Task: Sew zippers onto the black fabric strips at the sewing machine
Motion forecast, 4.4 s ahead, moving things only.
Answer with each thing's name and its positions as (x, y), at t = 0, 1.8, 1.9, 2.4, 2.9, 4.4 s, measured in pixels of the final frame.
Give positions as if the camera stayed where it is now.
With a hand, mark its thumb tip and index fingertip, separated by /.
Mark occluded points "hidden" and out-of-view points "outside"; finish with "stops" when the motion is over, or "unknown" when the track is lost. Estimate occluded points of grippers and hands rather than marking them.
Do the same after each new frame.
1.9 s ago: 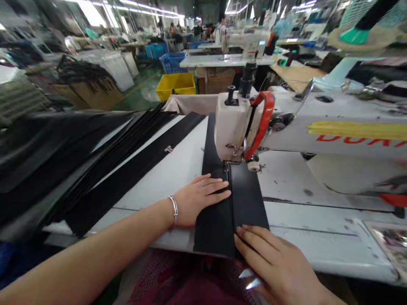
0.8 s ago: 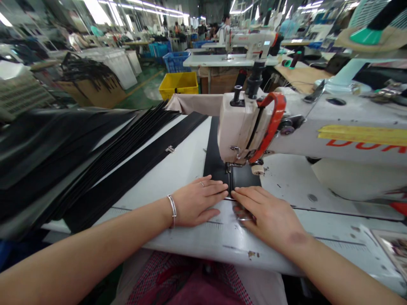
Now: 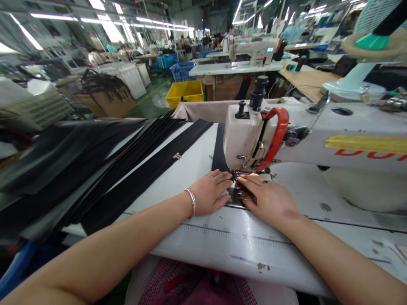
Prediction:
black fabric strip with attached zipper: (153, 169) hidden (266, 226) (261, 241) (261, 244) (266, 248)
black fabric strip: hidden hidden hidden (188, 236) (193, 226) (224, 239)
metal thread snips: (245, 196) hidden (269, 273) (256, 233) (252, 218) (255, 219)
left hand: (231, 198)/(235, 185) (115, 169)/(108, 168) (116, 174)/(110, 174) (166, 255)/(184, 235) (191, 215)/(201, 181) (218, 211)/(240, 201)

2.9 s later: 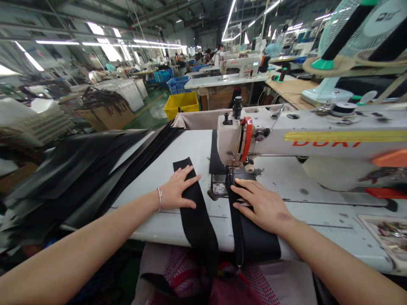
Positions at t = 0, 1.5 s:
black fabric strip: (196, 216) (223, 223)
left hand: (194, 207)/(201, 178) (217, 202)/(234, 192)

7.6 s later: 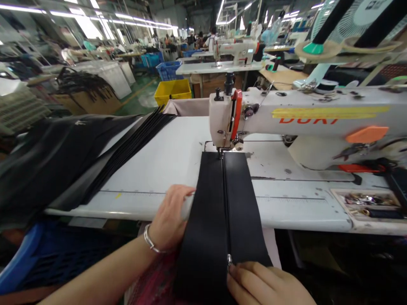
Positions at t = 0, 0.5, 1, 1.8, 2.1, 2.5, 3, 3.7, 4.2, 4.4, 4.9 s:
black fabric strip with attached zipper: hidden hidden (237, 190) (236, 180) (235, 179) (236, 179) (242, 197) (237, 180) (237, 173) (237, 171) (235, 164)
black fabric strip: (207, 225) (210, 215) (212, 197) (211, 186) (211, 183) (210, 183) (211, 184) (211, 182) (212, 178) (211, 175) (211, 158)
metal thread snips: hidden hidden hidden (236, 235) (234, 228) (236, 220) (232, 169) (238, 217) (239, 231) (239, 230) (239, 217)
left hand: (200, 215)/(206, 194) (201, 239)/(226, 207) (205, 213)/(225, 188) (203, 197)/(225, 175) (204, 196)/(224, 173) (207, 193)/(224, 173) (210, 199)/(228, 182) (208, 197)/(225, 177) (204, 198)/(225, 176) (203, 197)/(225, 177) (214, 199)/(225, 176)

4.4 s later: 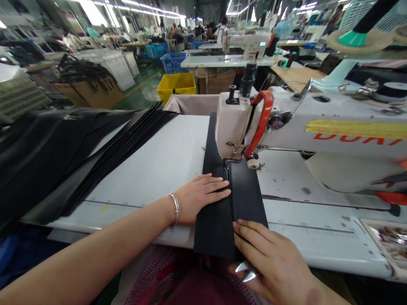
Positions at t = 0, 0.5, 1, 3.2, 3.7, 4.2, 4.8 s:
black fabric strip with attached zipper: (247, 191) (245, 181) (242, 174) (225, 156) (225, 156) hidden hidden
black fabric strip: (214, 191) (215, 171) (213, 164) (212, 147) stops
long black zipper: hidden hidden hidden hidden hidden (287, 209) (239, 229)
metal thread snips: (247, 271) (247, 252) (241, 220) outside outside (323, 272) (236, 214)
left hand: (203, 216)/(230, 193) (216, 220)/(231, 193) (218, 217)/(228, 196) unknown
right hand: (238, 263)/(231, 239) (242, 236)/(231, 224) (241, 210)/(230, 202) outside outside (298, 242)/(284, 226) (245, 209)/(230, 202)

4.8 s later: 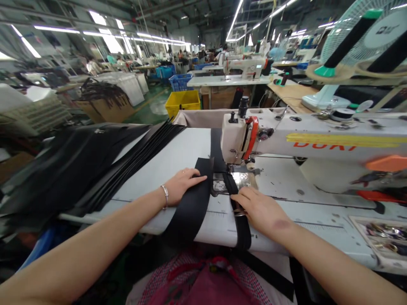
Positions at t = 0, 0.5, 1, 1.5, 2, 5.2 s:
black fabric strip: (189, 213) (215, 219) (216, 216) (217, 214) (215, 215) hidden
long black zipper: (242, 225) (235, 223) (236, 219) (236, 218) (234, 220) (238, 220)
metal thread snips: (240, 212) (243, 197) (245, 194) (243, 191) (242, 190) (241, 203)
left hand: (195, 193)/(207, 180) (218, 204)/(232, 191) (216, 197)/(234, 190) (218, 197)/(234, 187) (218, 195)/(232, 186) unknown
right hand: (247, 207)/(234, 202) (242, 194)/(234, 190) (241, 195)/(234, 185) (241, 191)/(234, 183) (240, 190)/(234, 183) (238, 205)/(236, 194)

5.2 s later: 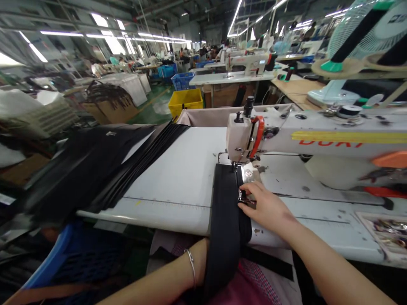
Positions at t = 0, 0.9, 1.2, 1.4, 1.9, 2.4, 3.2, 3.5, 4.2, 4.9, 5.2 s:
black fabric strip: hidden hidden (225, 235) (226, 225) (227, 218) (228, 210) (226, 205) (225, 205) (225, 215) (225, 218) (224, 210)
long black zipper: (244, 216) (244, 239) (246, 231) (244, 229) (244, 216) (243, 210) (243, 205) (243, 203) (243, 211) (242, 216) (242, 211)
metal thread snips: (247, 200) outside (255, 282) (261, 294) (250, 278) (257, 269) (257, 263) (255, 262) (248, 202) hidden hidden
right hand: (244, 202)/(242, 191) (262, 298)/(253, 297) (258, 258)/(243, 252) (257, 272)/(241, 261) (258, 267)/(244, 264) (261, 257)/(244, 248) (261, 250)/(243, 237) (260, 252)/(242, 238) (252, 200)/(245, 197) (243, 164)/(247, 166) (260, 232)/(241, 214)

